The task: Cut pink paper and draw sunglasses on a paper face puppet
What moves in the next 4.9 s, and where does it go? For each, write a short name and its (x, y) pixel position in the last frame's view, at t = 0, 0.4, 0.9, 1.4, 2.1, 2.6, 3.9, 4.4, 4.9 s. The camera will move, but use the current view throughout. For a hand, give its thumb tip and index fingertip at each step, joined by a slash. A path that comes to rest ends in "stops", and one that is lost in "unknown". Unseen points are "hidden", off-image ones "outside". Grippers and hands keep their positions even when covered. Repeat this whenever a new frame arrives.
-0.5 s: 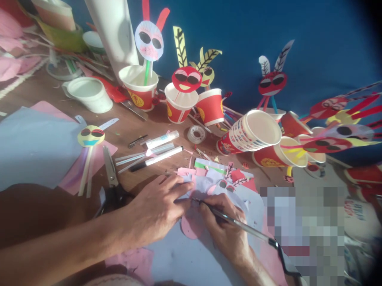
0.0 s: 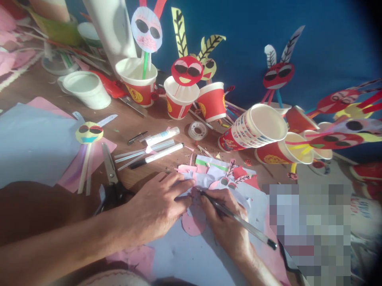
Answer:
clear ballpoint pen with black ends: (238, 219) (236, 218) (233, 219) (240, 212) (236, 211) (235, 213) (237, 215) (238, 218) (239, 218)
left hand: (185, 206)/(188, 204) (184, 206)/(188, 206) (185, 205)/(189, 206) (187, 206)/(190, 207) (190, 215)/(192, 204) (192, 217)/(192, 204) (192, 218)/(193, 205) (191, 216)/(194, 203) (191, 215)/(194, 202)

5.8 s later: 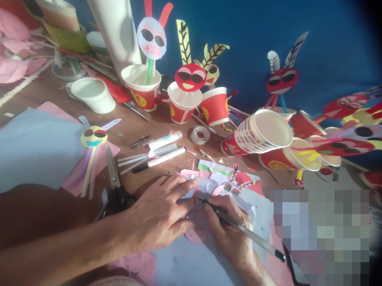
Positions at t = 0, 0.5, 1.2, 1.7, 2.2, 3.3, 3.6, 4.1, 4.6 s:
right hand: (207, 204)/(209, 208) (211, 203)/(212, 206) (211, 202)/(213, 206) (207, 208)/(210, 213) (211, 208)/(213, 212) (209, 210)/(212, 215) (208, 209)/(210, 216) (210, 208)/(213, 214) (209, 207)/(212, 213)

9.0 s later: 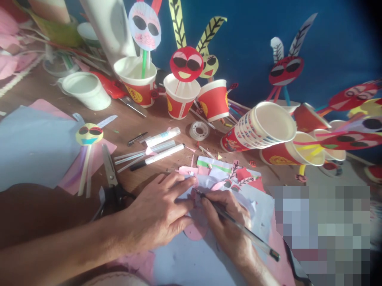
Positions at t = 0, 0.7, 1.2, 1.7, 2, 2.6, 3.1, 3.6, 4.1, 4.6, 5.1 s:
right hand: (206, 199)/(208, 202) (211, 199)/(211, 204) (212, 198)/(213, 200) (209, 198)/(210, 201) (208, 199)/(208, 201) (209, 195)/(211, 196) (208, 195)/(208, 194) (210, 197)/(211, 196) (210, 195)/(210, 195) (209, 197)/(208, 198) (210, 195)/(209, 194)

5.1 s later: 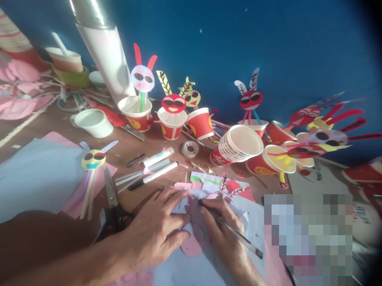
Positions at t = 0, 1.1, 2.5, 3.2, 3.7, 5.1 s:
clear ballpoint pen with black ends: (230, 228) (231, 227) (245, 234) outside outside (265, 271)
left hand: (186, 229)/(192, 225) (186, 229)/(191, 226) (185, 223)/(186, 224) (181, 208)/(182, 221) (189, 224)/(195, 227) (210, 197)/(209, 199)
right hand: (204, 208)/(203, 207) (205, 207)/(205, 207) (219, 211)/(220, 207) (251, 261)/(241, 255) (259, 278)/(226, 245) (245, 238)/(231, 225)

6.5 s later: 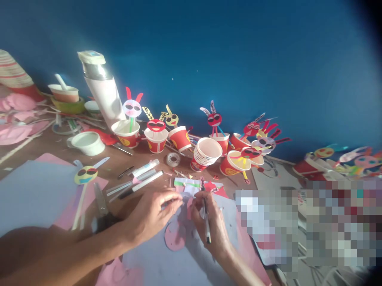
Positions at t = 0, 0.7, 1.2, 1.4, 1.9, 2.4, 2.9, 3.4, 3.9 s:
clear ballpoint pen with black ends: (207, 221) (195, 219) (204, 233) (197, 244) (202, 246) (220, 223) (220, 226) stops
pink paper ear strip: (190, 208) (186, 212) (183, 204) stops
left hand: (182, 204)/(184, 206) (183, 235)/(184, 224) (168, 201)/(176, 195) (170, 207)/(179, 201) (179, 224)/(186, 218) (182, 230)/(183, 225) (185, 237)/(185, 223) (185, 238)/(182, 225) (184, 240)/(185, 222)
right hand: (194, 205)/(195, 201) (191, 208)/(189, 201) (200, 219)/(189, 213) (196, 229)/(185, 227) (199, 228)/(187, 227) (198, 212)/(194, 211) (194, 214)/(195, 218) stops

